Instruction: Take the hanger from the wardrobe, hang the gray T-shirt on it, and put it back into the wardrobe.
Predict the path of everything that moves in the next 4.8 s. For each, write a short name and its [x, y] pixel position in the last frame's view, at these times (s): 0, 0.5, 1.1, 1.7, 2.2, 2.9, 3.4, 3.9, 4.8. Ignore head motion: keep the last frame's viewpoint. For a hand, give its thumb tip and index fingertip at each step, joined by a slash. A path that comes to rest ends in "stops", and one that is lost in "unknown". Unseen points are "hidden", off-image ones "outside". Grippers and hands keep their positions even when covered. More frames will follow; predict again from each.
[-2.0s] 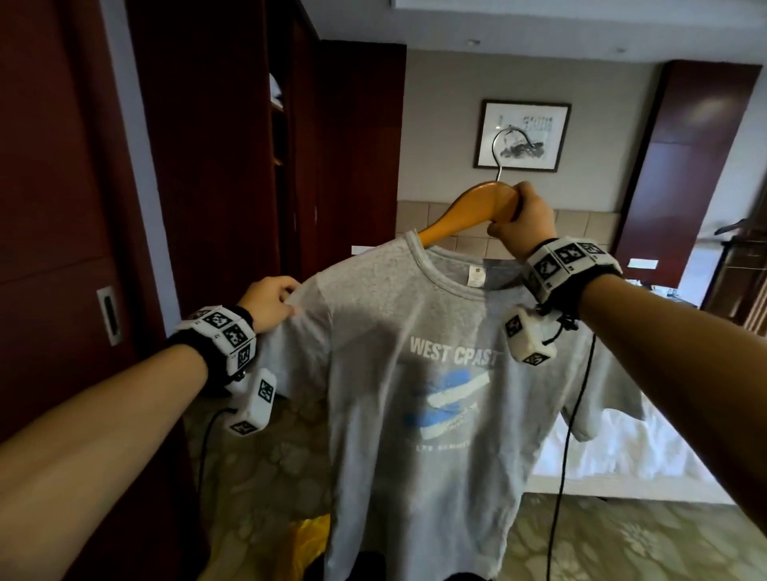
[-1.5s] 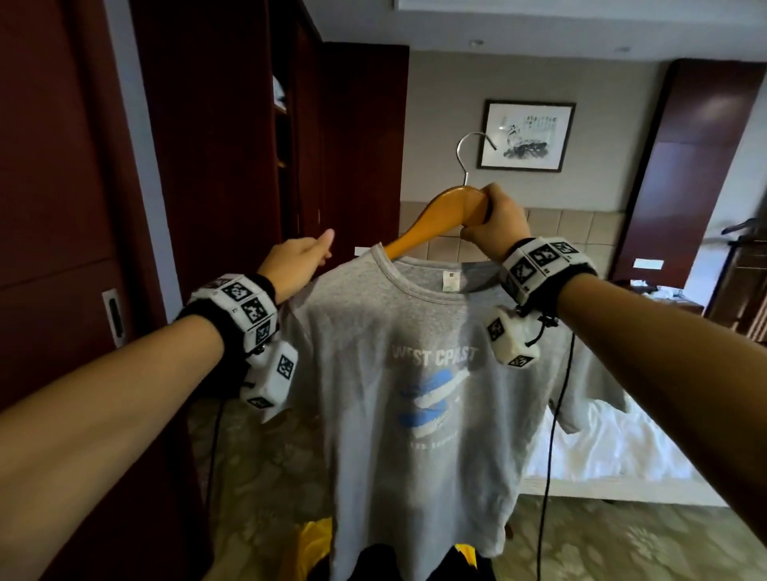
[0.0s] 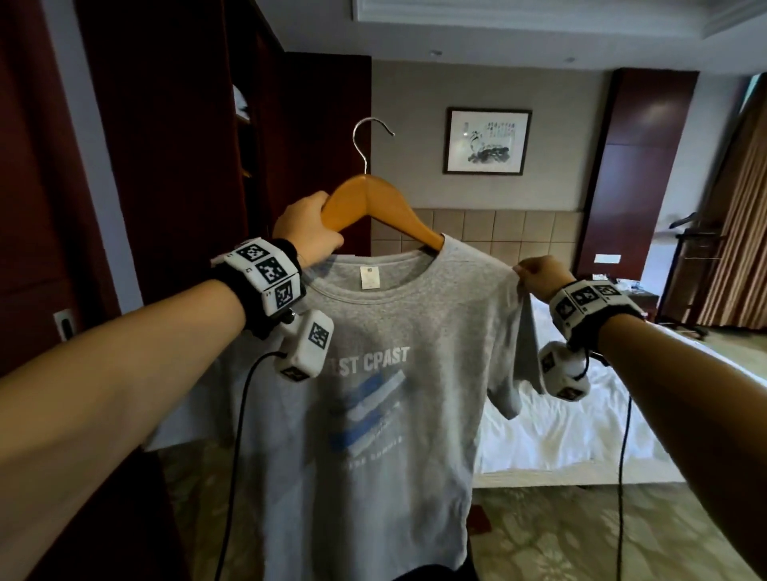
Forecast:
gray printed T-shirt: [372, 407] [380, 415] [222, 561] outside hidden hidden hidden hidden hidden
wooden hanger with metal hook: [367, 198] [355, 219] [212, 302] hidden hidden hidden hidden hidden hidden
left hand: [337, 239]/[335, 218] [330, 269]/[326, 249] [184, 371]/[171, 344] unknown
right hand: [517, 270]/[513, 281] [521, 290]/[520, 291] [217, 346]/[216, 373] unknown

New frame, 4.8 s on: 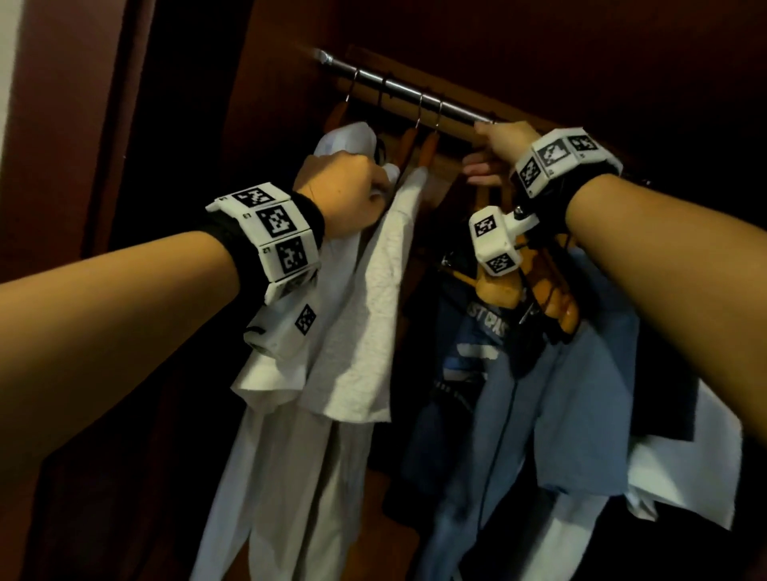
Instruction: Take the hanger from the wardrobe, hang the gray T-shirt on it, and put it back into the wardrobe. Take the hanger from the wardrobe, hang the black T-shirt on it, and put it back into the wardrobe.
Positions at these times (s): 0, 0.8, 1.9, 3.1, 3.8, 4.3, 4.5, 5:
wooden hanger with metal clips: hidden [530, 206] [520, 205] [672, 202] hidden hidden hidden hidden
left hand: [383, 186]/[390, 192] [472, 228]/[465, 197] [484, 251]/[448, 216] [611, 252]/[561, 274] unknown
right hand: [471, 123]/[468, 145] [531, 243]/[545, 243] [517, 262]/[512, 269] outside unknown

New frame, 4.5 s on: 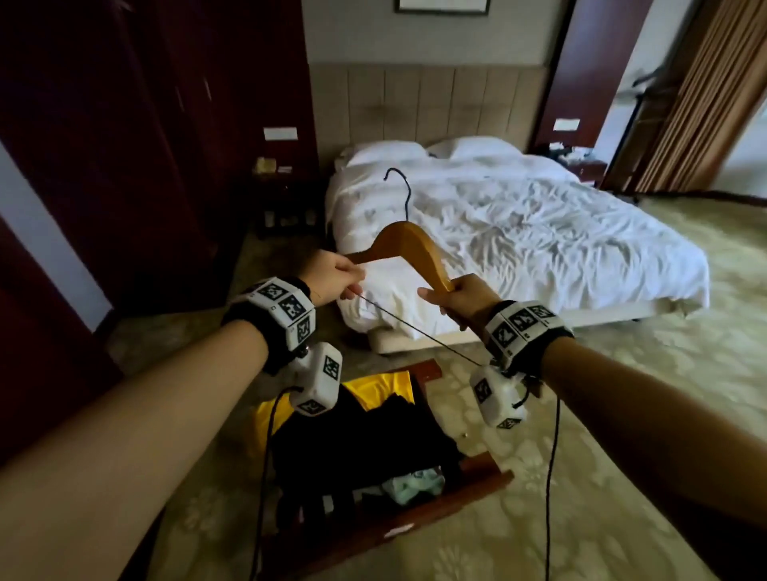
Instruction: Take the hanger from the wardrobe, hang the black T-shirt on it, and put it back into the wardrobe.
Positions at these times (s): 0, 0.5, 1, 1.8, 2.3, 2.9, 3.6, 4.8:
wooden hanger with metal clips: [405, 241] [430, 358] [439, 397] [457, 399] [441, 367] [391, 199] outside outside
black T-shirt: [360, 443] [360, 443] [360, 443] [361, 441] [375, 432] [381, 332] [422, 148] [399, 113]
left hand: [362, 274]/[362, 280] [370, 399]/[369, 399] [372, 454]/[363, 447] [362, 478]/[356, 466] [363, 410]/[364, 411] [378, 231]/[383, 231] [412, 69]/[406, 67] outside
right hand: [415, 292]/[443, 312] [440, 403]/[446, 409] [447, 436]/[453, 444] [463, 438]/[466, 446] [435, 404]/[441, 413] [397, 269]/[406, 273] outside [469, 101]/[480, 96]

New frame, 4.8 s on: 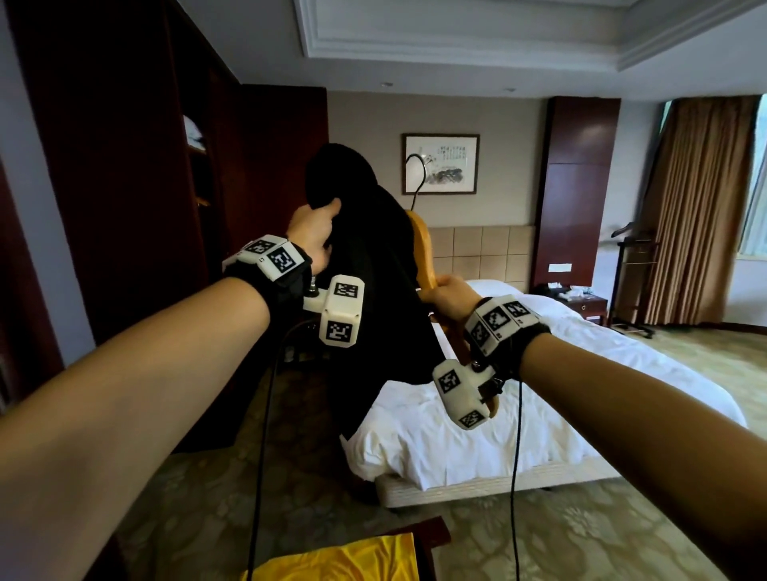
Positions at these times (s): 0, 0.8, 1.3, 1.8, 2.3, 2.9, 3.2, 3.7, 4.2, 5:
wooden hanger with metal clips: [417, 234] [430, 160] [408, 183] [452, 180] [410, 274] [359, 243] [346, 184] [396, 265] [404, 240] [385, 212]
black T-shirt: [372, 300] [353, 371] [456, 460] [422, 440] [348, 400] [323, 405] [341, 396] [354, 348] [336, 372] [405, 427]
left hand: [340, 200]/[342, 204] [292, 284]/[296, 288] [399, 306]/[393, 300] [420, 286]/[424, 283] [362, 217]/[365, 207] [255, 260]/[246, 240] [339, 302]/[318, 281] [315, 246]/[322, 236] [299, 271]/[306, 257] [360, 274]/[369, 271]
right hand: [413, 298]/[417, 298] [417, 237]/[419, 236] [398, 258]/[401, 254] [435, 242]/[442, 248] [401, 329]/[403, 329] [349, 301]/[358, 305] [334, 248]/[345, 253] [394, 315]/[398, 319] [392, 292]/[400, 300] [382, 266]/[387, 273]

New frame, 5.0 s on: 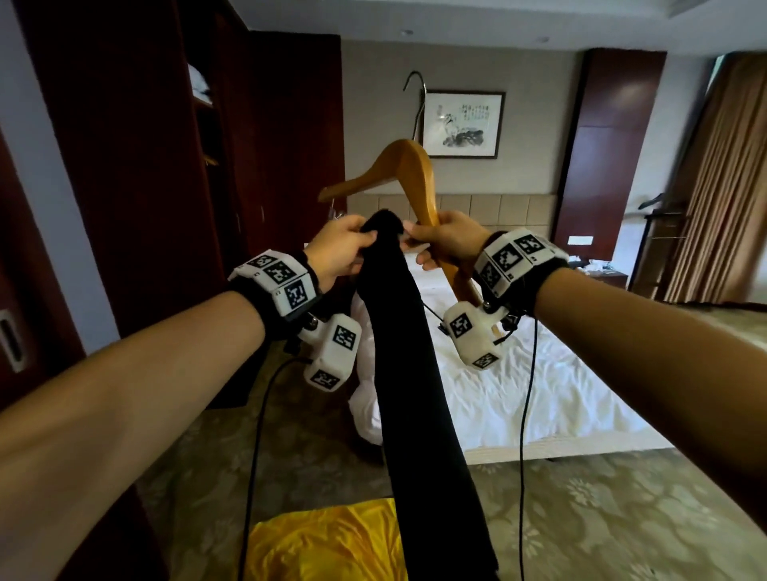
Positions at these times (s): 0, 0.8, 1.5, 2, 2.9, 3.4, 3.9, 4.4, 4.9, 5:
wooden hanger with metal clips: [406, 162] [423, 217] [408, 140] [514, 114] [576, 174] [616, 153] [596, 149] [517, 182] [508, 192] [508, 189]
black T-shirt: [419, 401] [367, 371] [433, 409] [415, 384] [421, 388] [400, 379] [393, 364] [400, 344] [377, 375] [377, 374]
left hand: [376, 234]/[386, 230] [364, 179]/[370, 177] [408, 264]/[392, 238] [437, 240]/[425, 228] [397, 239]/[389, 247] [389, 232]/[382, 238] [387, 182]/[374, 192] [370, 138]/[375, 156] [381, 239]/[334, 181] [380, 248]/[338, 185]
right hand: [400, 225]/[405, 234] [406, 293]/[417, 287] [408, 223]/[422, 217] [457, 190]/[469, 186] [554, 180]/[544, 190] [600, 158]/[572, 175] [572, 146]/[553, 167] [494, 192]/[494, 206] [485, 203]/[487, 211] [484, 203]/[486, 210]

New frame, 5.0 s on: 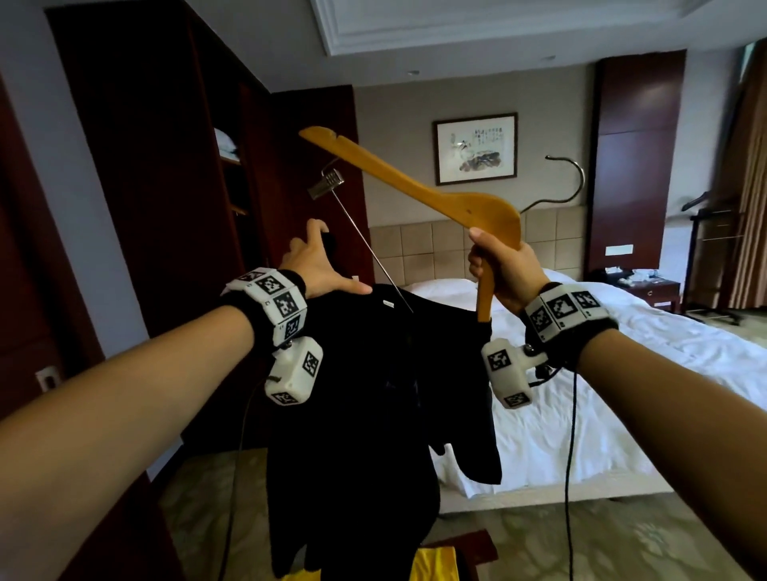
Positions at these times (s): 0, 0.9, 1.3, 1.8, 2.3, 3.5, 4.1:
wooden hanger with metal clips: [491, 217] [474, 217] [485, 208] [486, 240] [496, 249] [437, 240] [408, 232]
black T-shirt: [372, 419] [384, 430] [388, 430] [396, 425] [417, 423] [417, 457] [418, 441]
left hand: [368, 288]/[325, 229] [296, 308]/[314, 297] [295, 294]/[321, 305] [311, 292]/[314, 295] [301, 295]/[310, 293] [401, 274]/[407, 249] [380, 272]/[376, 254]
right hand: [469, 232]/[473, 239] [455, 235]/[462, 241] [462, 223]/[472, 234] [468, 261]/[481, 270] [476, 275]/[491, 272] [472, 225]/[469, 245] [517, 250]/[521, 254]

